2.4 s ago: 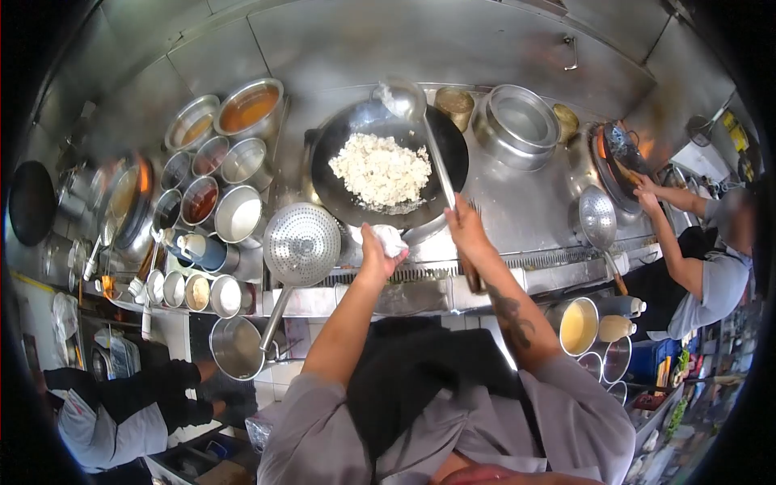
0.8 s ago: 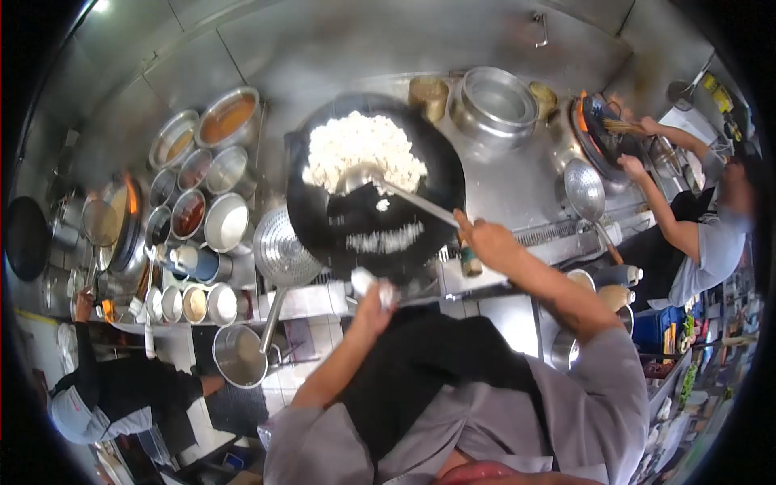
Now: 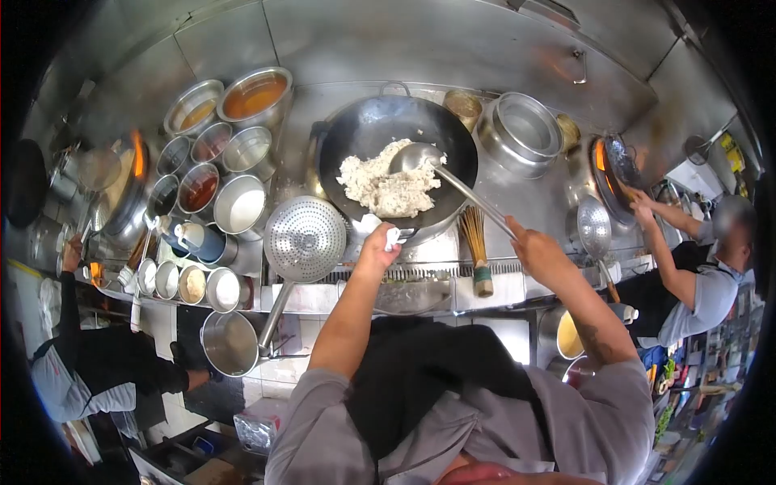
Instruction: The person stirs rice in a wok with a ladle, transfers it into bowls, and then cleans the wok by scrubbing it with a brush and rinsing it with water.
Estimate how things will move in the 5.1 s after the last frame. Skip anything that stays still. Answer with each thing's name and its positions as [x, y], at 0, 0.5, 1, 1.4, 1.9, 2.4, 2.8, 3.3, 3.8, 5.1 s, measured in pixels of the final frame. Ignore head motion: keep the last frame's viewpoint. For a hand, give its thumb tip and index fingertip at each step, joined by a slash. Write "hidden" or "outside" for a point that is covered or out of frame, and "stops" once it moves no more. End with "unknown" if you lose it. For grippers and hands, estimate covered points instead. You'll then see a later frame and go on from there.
black wok: [398, 162] [399, 165] [404, 194] [404, 165] [398, 165] [394, 175] [394, 175] [394, 175] [398, 164] [399, 164]
long metal ladle with wooden handle: [467, 194] [451, 226] [454, 234] [463, 227] [440, 181] [412, 176] [467, 200] [445, 205] [444, 209] [462, 177]
white cloth: [381, 233] [384, 234] [383, 253] [375, 237] [380, 233] [518, 321] [487, 339] [413, 276] [386, 236] [381, 232]
cooked rice: [388, 182] [392, 174] [397, 193] [396, 177] [390, 175] [384, 180] [388, 178] [387, 173] [387, 168] [406, 180]
left hand: [393, 224]/[390, 226] [393, 230]/[394, 231] [388, 242]/[392, 244] [381, 228]/[382, 231] [387, 224]/[388, 225] [487, 321]/[512, 274] [461, 330]/[465, 297] [434, 281]/[428, 262] [380, 218]/[392, 224] [389, 225]/[388, 226]
right hand: [513, 247]/[508, 220] [495, 267]/[492, 247] [509, 272]/[497, 254] [507, 268]/[503, 244] [470, 217]/[468, 197] [457, 222]/[451, 195] [523, 233]/[512, 211] [481, 241]/[477, 224] [469, 246]/[466, 233] [485, 228]/[486, 207]

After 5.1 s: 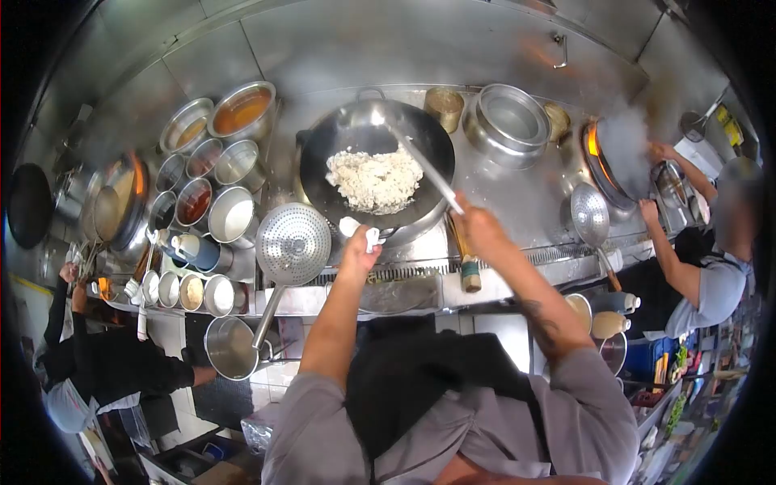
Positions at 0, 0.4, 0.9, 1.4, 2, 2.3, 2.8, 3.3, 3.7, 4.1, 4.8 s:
black wok: [377, 165] [372, 164] [366, 163] [371, 163] [371, 162] [373, 164] [375, 167] [382, 202] [394, 217] [401, 202] [401, 195]
long metal ladle with wooden handle: [429, 172] [423, 201] [387, 200] [410, 170] [409, 185] [416, 195] [427, 206] [442, 232] [461, 218] [487, 218] [461, 245]
white cloth: [361, 233] [361, 233] [362, 233] [365, 233] [366, 232] [366, 234] [364, 234] [376, 273] [380, 310] [382, 289] [382, 267]
cooked rice: [375, 179] [359, 178] [353, 172] [349, 172] [351, 173] [357, 172] [362, 177] [377, 203] [383, 172] [398, 183] [405, 210]
left hand: [369, 225]/[368, 227] [371, 226]/[369, 226] [370, 227]/[371, 227] [373, 228]/[372, 227] [374, 225]/[375, 227] [375, 225]/[376, 227] [371, 225]/[371, 228] [380, 258]/[386, 257] [382, 296]/[388, 299] [393, 287]/[390, 282] [389, 258]/[392, 259]
right hand: [457, 221]/[457, 200] [464, 251]/[466, 228] [420, 235]/[423, 217] [435, 216]/[441, 199] [434, 220]/[430, 217] [441, 227]/[442, 215] [466, 245]/[460, 228] [502, 276]/[486, 266] [497, 275]/[490, 253] [488, 253]/[485, 241] [464, 251]/[453, 251]

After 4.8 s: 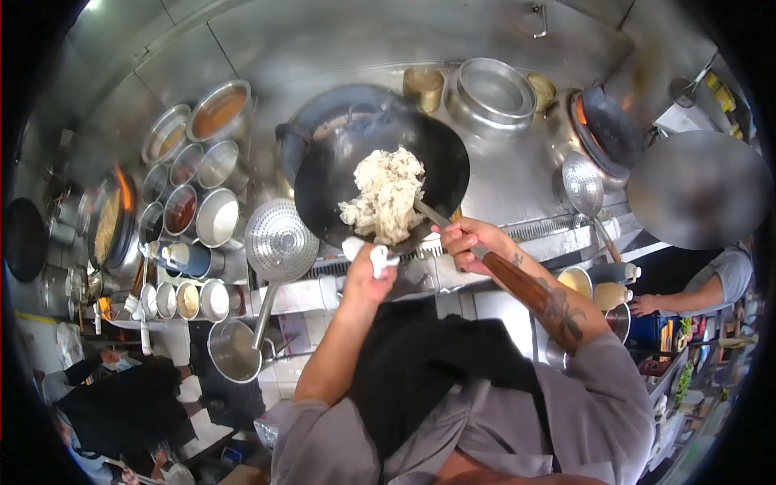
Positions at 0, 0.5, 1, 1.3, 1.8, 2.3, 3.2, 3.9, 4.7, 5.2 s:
black wok: [382, 179] [354, 154] [350, 168] [392, 216] [416, 324] outside [356, 454] [339, 430] [330, 437] [345, 436]
long metal ladle with wooden handle: [446, 226] [415, 190] [422, 218] [473, 321] outside outside outside [284, 459] outside outside
white cloth: [369, 255] [351, 224] [320, 249] [326, 300] [237, 319] [292, 448] [242, 374] [252, 359] [247, 362] [233, 355]
cooked rice: [386, 194] [358, 156] [360, 172] [413, 232] [401, 385] outside [331, 443] [315, 421] [299, 405] [378, 443]
left hand: [375, 245]/[378, 246] [359, 216]/[357, 218] [330, 241]/[332, 243] [339, 302]/[341, 303] [249, 324]/[254, 332] [297, 458]/[292, 459] [249, 383]/[241, 388] [259, 371]/[253, 373] [248, 369]/[244, 371] [233, 370]/[243, 370]
right hand: [450, 232]/[439, 232] [423, 201]/[412, 197] [431, 237]/[417, 229] [479, 344]/[467, 330] outside/[349, 482] outside outside [228, 446]/[246, 450] outside [240, 484]/[247, 483]

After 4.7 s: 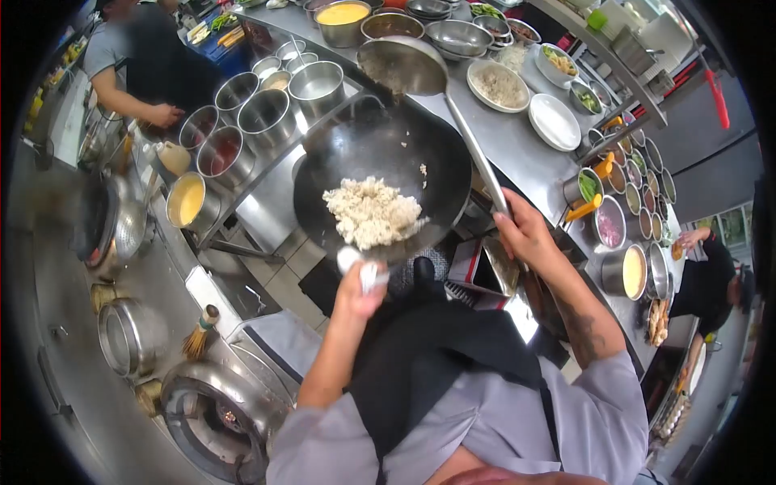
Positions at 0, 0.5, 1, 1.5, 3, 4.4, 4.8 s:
black wok: [382, 179] [383, 173] [398, 174] [474, 112] [396, 154] [405, 185] [403, 151]
long metal ladle with wooden handle: [473, 148] [487, 194] [462, 236] [552, 182] [474, 180] [468, 242] [479, 207]
white cloth: [361, 268] [373, 289] [366, 269] [427, 198] [368, 245] [373, 268] [378, 255]
cooked rice: [371, 212] [371, 149] [393, 191] [491, 100] [399, 173] [402, 192] [419, 157]
left hand: [369, 266]/[373, 269] [386, 285]/[382, 277] [379, 265]/[386, 270] [438, 195]/[442, 199] [380, 239]/[382, 243] [381, 264]/[388, 270] [393, 255]/[389, 250]
right hand: [497, 216]/[494, 192] [496, 232]/[494, 229] [486, 265]/[471, 261] [569, 207]/[552, 197] [519, 223]/[512, 195] [485, 245]/[472, 251] [489, 223]/[488, 226]

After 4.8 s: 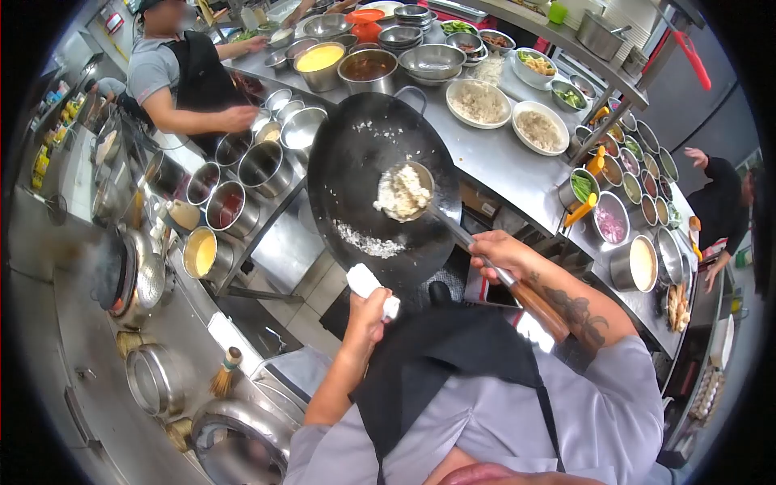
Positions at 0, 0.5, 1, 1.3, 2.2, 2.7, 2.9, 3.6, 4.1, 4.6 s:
black wok: [383, 192] [391, 198] [353, 198] [282, 231] [213, 412] [226, 378] [232, 366] [250, 327] stops
long metal ladle with wooden handle: [461, 234] [440, 244] [578, 142] [574, 156] [576, 146] [450, 186] [379, 210] [240, 264] [207, 256] [175, 260]
white cloth: [372, 291] [366, 279] [338, 303] [301, 340] hidden hidden hidden [289, 313] [286, 304] [375, 288]
cooked rice: [401, 193] [361, 201] [548, 79] [547, 125] [541, 124] [541, 124] [541, 124] hidden hidden hidden
left hand: [386, 289]/[382, 285] [375, 273]/[381, 280] [345, 297]/[357, 300] [299, 330]/[311, 329] [248, 406]/[256, 402] unknown
right hand: [472, 248]/[472, 251] [467, 252]/[452, 258] [580, 163]/[574, 156] [574, 173]/[578, 163] [573, 161]/[569, 154] unknown

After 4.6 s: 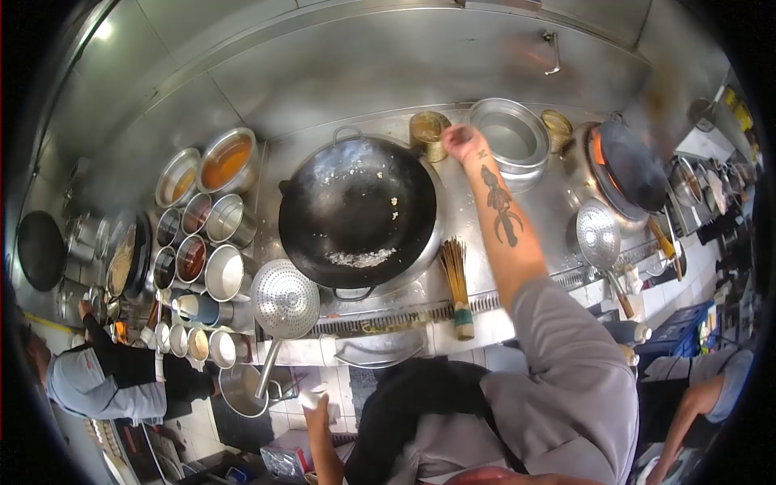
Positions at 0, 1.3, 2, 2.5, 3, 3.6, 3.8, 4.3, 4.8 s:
long metal ladle with wooden handle: [475, 136] [535, 170] [421, 240] [476, 145] [582, 117] [604, 129] [608, 135] [635, 137] [624, 146]
white cloth: [310, 398] [302, 392] [310, 350] [320, 345] [326, 347] [302, 356] [305, 358] [317, 357] [324, 356]
metal swivel faucet: [555, 52] [555, 52] [555, 52] [555, 52] [576, 60] [598, 68] stops
left hand: [325, 398]/[319, 394] [305, 384]/[306, 384] [320, 362]/[304, 351] [331, 358]/[304, 341] [341, 362]/[305, 340] [314, 365]/[281, 344] [313, 366]/[282, 344] [322, 361]/[293, 341] [330, 366]/[305, 349]
right hand: [432, 145]/[434, 152] [541, 183]/[540, 186] [460, 251]/[441, 254] [488, 212]/[495, 178] [574, 133]/[573, 138] [600, 159]/[598, 162] [605, 172]/[603, 173] [629, 169]/[628, 169] [616, 179]/[615, 178]

